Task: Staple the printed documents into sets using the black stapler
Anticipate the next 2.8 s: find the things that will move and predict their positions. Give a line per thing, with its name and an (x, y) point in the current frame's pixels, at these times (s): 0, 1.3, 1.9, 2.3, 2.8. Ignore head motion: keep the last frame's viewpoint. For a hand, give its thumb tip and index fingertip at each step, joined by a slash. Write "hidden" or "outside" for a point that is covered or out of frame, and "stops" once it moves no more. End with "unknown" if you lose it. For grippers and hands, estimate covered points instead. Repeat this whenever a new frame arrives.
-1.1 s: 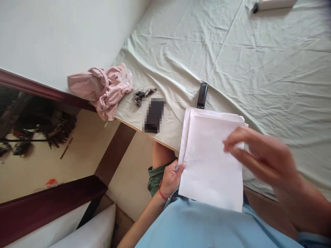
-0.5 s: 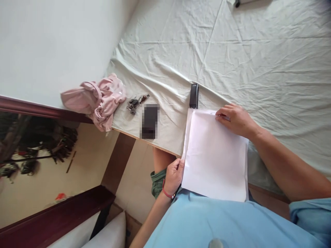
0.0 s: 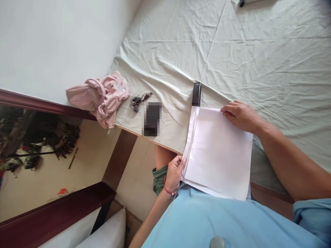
left hand: (187, 158)/(186, 163) (187, 158)/(187, 163) (186, 159)/(187, 165) (185, 159)/(188, 160) (185, 167)/(189, 160)
right hand: (224, 112)/(219, 115) (220, 111)/(219, 109) (225, 113)/(226, 116) stops

